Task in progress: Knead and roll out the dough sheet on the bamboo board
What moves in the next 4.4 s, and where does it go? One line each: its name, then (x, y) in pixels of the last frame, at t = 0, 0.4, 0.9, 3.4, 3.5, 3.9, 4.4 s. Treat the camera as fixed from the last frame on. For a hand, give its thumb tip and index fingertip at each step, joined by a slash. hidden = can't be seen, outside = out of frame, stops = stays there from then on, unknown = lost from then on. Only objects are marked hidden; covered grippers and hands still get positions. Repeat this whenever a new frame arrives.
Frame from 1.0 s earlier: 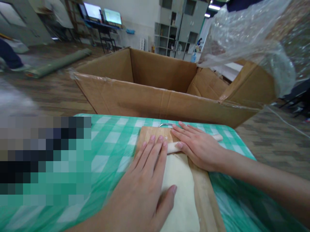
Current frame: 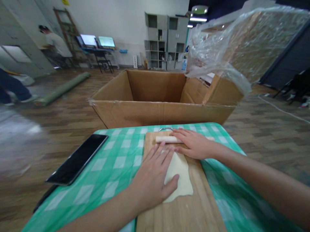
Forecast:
wooden rolling pin: (184, 139) (183, 139) (187, 147) hidden hidden (187, 157) (194, 147)
right hand: (175, 150)/(170, 135) (174, 151)/(168, 132) (175, 153)/(170, 131) (53, 170)/(78, 196) (71, 149)/(100, 166) (187, 163)/(180, 149) (195, 150)/(195, 150)

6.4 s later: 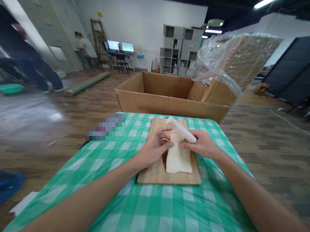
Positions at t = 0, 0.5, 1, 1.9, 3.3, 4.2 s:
wooden rolling pin: (193, 139) (191, 142) (174, 150) (171, 143) stops
pale dough sheet: (178, 155) (170, 151) stops
left hand: (174, 143)/(172, 130) (165, 139)/(165, 133) (151, 124)/(154, 129) (163, 130)/(160, 125) (163, 129)/(162, 124) (164, 128)/(163, 121)
right hand: (181, 144)/(187, 142) (183, 148)/(188, 151) (173, 154)/(172, 149) (172, 137)/(169, 134) (173, 134)/(173, 131) (172, 139)/(174, 133)

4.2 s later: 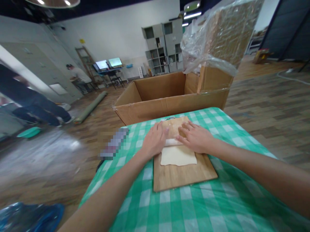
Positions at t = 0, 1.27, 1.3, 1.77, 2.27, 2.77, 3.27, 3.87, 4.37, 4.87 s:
wooden rolling pin: (177, 141) (175, 137) (175, 138) (179, 144) (179, 138) (184, 145) (183, 136) (186, 143) (182, 136) (183, 139)
left hand: (167, 130)/(165, 123) (166, 130)/(165, 123) (166, 131)/(165, 124) (169, 140)/(168, 130) (171, 132)/(169, 129) (177, 146)/(171, 132) (176, 130)/(173, 130) (181, 152)/(173, 137) (173, 131)/(172, 127) (175, 141)/(167, 131)
right hand: (178, 139)/(179, 132) (174, 134)/(177, 125) (174, 135)/(177, 125) (177, 148)/(178, 136) unknown

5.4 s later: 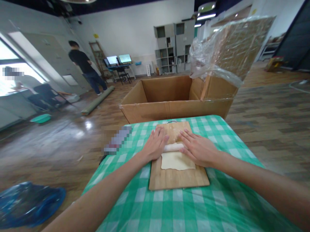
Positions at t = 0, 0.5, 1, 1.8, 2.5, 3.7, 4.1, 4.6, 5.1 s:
wooden rolling pin: (179, 147) (180, 144) (180, 143) (180, 145) (181, 141) (178, 140) (179, 139) (180, 145) (177, 141)
left hand: (167, 138)/(164, 130) (171, 131)/(171, 125) (172, 127)/(171, 121) (170, 133)/(169, 124) (175, 123)/(173, 115) (172, 128)/(167, 120) (172, 127)/(168, 118) (172, 139)/(168, 128) (172, 131)/(168, 122)
right hand: (180, 150)/(178, 136) (180, 146)/(181, 138) (180, 145)/(183, 133) (178, 153)/(179, 136) (181, 141)/(184, 135) (179, 138)/(179, 130) (179, 137)/(180, 127) (178, 153)/(179, 135) (176, 141)/(178, 130)

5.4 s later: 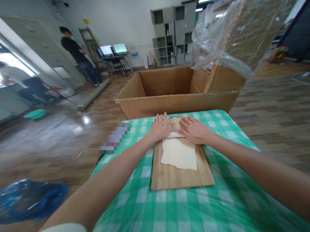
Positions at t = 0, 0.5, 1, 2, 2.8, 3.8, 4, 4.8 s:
wooden rolling pin: (179, 135) (183, 142) (185, 145) (186, 139) (187, 136) (181, 136) (180, 136) (184, 139)
left hand: (173, 123)/(169, 114) (175, 137)/(171, 125) (181, 138)/(177, 126) (182, 130)/(177, 121) (184, 125)/(179, 118) (175, 132)/(171, 121) (176, 129)/(172, 119) (179, 138)/(171, 124)
right hand: (178, 133)/(178, 126) (181, 150)/(185, 132) (185, 149)/(188, 134) (188, 138)/(189, 127) (188, 128)/(190, 122) (183, 138)/(182, 127) (182, 134)/(182, 125) (183, 146)/(183, 128)

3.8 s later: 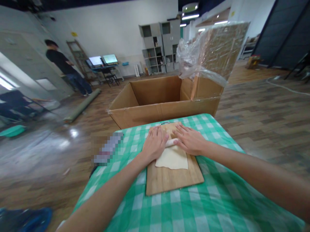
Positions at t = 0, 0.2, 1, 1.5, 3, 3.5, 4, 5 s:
wooden rolling pin: (173, 141) (172, 141) (176, 144) (171, 137) (160, 128) (171, 122) (158, 128) (159, 129)
left hand: (167, 138)/(163, 128) (167, 135)/(164, 126) (171, 144)/(163, 131) (165, 126)/(162, 120) unknown
right hand: (174, 143)/(174, 132) (174, 140)/(173, 131) (175, 150)/(174, 134) (170, 140)/(169, 129) (155, 125)/(164, 131) (165, 114)/(173, 121) (153, 127)/(162, 132) (153, 127)/(164, 132)

